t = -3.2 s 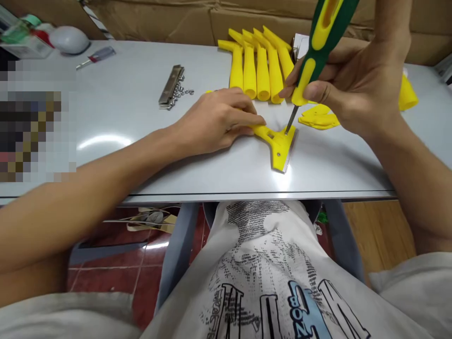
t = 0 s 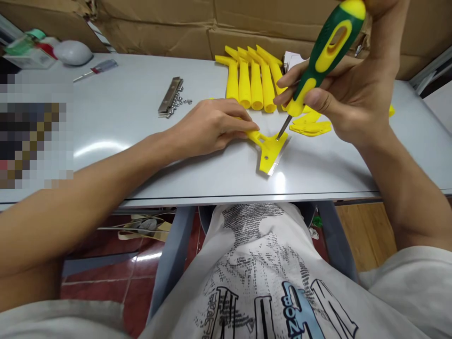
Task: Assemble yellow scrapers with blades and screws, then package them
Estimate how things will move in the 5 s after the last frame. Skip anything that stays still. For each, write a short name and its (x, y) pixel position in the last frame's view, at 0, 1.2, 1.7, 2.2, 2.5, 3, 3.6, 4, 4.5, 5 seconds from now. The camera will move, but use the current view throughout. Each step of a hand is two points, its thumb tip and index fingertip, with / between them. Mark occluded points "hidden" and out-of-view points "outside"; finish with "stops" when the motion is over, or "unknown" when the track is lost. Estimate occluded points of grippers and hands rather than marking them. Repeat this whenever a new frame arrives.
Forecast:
green and yellow screwdriver: hidden (310, 72) (308, 75) (307, 76) (312, 72) (358, 73) (337, 105) (349, 118) stops
yellow scraper with blade: (254, 136) (253, 137) (253, 138) (258, 142) (257, 140) (257, 140) (252, 122) (233, 72) outside outside
left hand: (248, 133)/(260, 134) (249, 134)/(259, 137) (250, 132)/(259, 137) (249, 140)/(257, 141) (248, 137)/(260, 139) (247, 139)/(269, 136) (240, 128)/(274, 111) (242, 96)/(252, 62) outside outside

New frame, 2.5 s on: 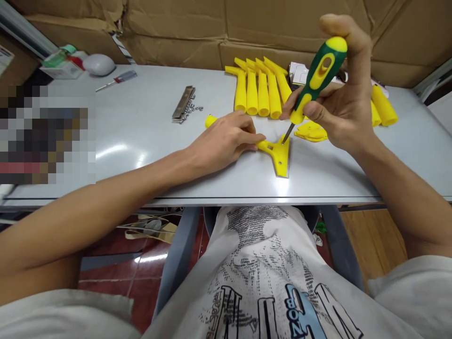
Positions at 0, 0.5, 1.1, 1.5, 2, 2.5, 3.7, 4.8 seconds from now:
green and yellow screwdriver: (314, 87) (360, 84) (340, 112) (343, 121) stops
yellow scraper with blade: (261, 144) (262, 145) (257, 127) (239, 80) outside outside (333, 110) hidden
black and white packaging card: hidden hidden hidden hidden (308, 60) (306, 54) (319, 56) hidden
left hand: (254, 142)/(265, 144) (252, 143)/(274, 141) (246, 133)/(279, 118) (249, 104)/(259, 73) outside outside (320, 28)/(311, 29) (272, 77)/(253, 84)
right hand: (301, 115)/(313, 30) (344, 90)/(354, 59) (328, 96)/(329, 83) (311, 99)/(313, 81) (310, 50)/(311, 83) (309, 61)/(318, 77) (328, 26)/(328, 45) unknown

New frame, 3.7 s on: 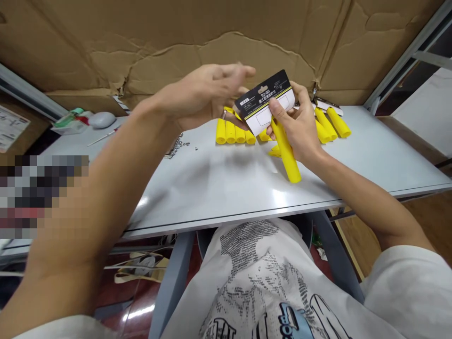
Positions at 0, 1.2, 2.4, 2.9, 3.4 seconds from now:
yellow scraper with blade: (281, 137) hidden (347, 120) stops
black and white packaging card: (265, 102) hidden (337, 99) stops
yellow scraper handle: (252, 121) (252, 121) (252, 121) (255, 123) (243, 87)
left hand: (255, 90)/(260, 83) (238, 116)/(227, 120) (195, 133)/(172, 131) (192, 128)/(168, 127) (203, 88)/(213, 91)

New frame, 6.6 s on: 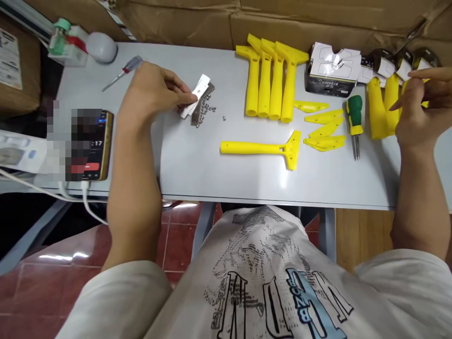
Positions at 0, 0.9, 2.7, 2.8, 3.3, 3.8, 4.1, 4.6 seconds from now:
metal scraper blade: (196, 96) (254, 104) (290, 144) (291, 132) (331, 118) (302, 143) (300, 143) (287, 157)
left hand: (206, 99)/(190, 97) (261, 108)/(240, 99) (276, 140)/(282, 141) (278, 135)/(285, 135) (276, 151)/(279, 142) (274, 146)/(275, 145) (275, 147)/(275, 149) (267, 151)/(261, 157)

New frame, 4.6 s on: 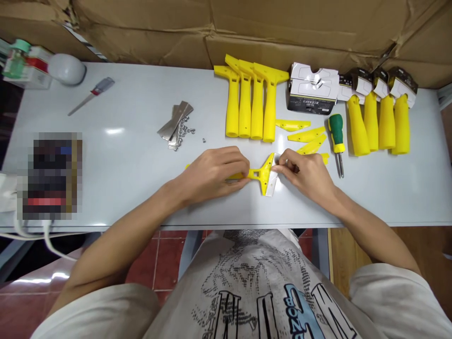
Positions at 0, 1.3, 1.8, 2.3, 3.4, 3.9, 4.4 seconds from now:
yellow scraper handle: (245, 174) (235, 169) stops
metal scraper blade: (273, 176) (268, 163) (272, 166) (273, 164) (278, 160) (281, 165) (283, 170)
yellow blade cover plate: (292, 124) (293, 125) (330, 113) (302, 149) (287, 157) (280, 156) (278, 157)
left hand: (250, 174)/(245, 179) (244, 169)/(264, 171) (250, 174)/(265, 172) stops
right hand: (266, 164)/(281, 169) (298, 135)/(293, 121) (295, 117)/(324, 116) (294, 164)/(297, 133) (278, 161)/(284, 160) (271, 165)/(279, 158) (270, 164)/(280, 156)

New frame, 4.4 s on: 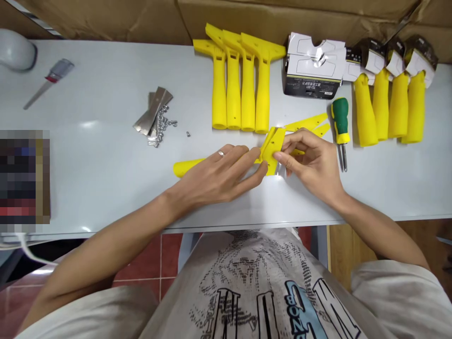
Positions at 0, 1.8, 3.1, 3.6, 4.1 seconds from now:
yellow scraper handle: (230, 164) hidden (68, 90) (85, 94) (95, 98)
metal scraper blade: (280, 164) hidden outside (81, 11) (89, 16)
yellow blade cover plate: (273, 151) hidden (28, 6) (65, 21) (82, 31)
right hand: (264, 159)/(277, 149) (273, 150)/(271, 141) (178, 109)/(184, 121) (197, 114)/(180, 119) (198, 127)/(197, 138)

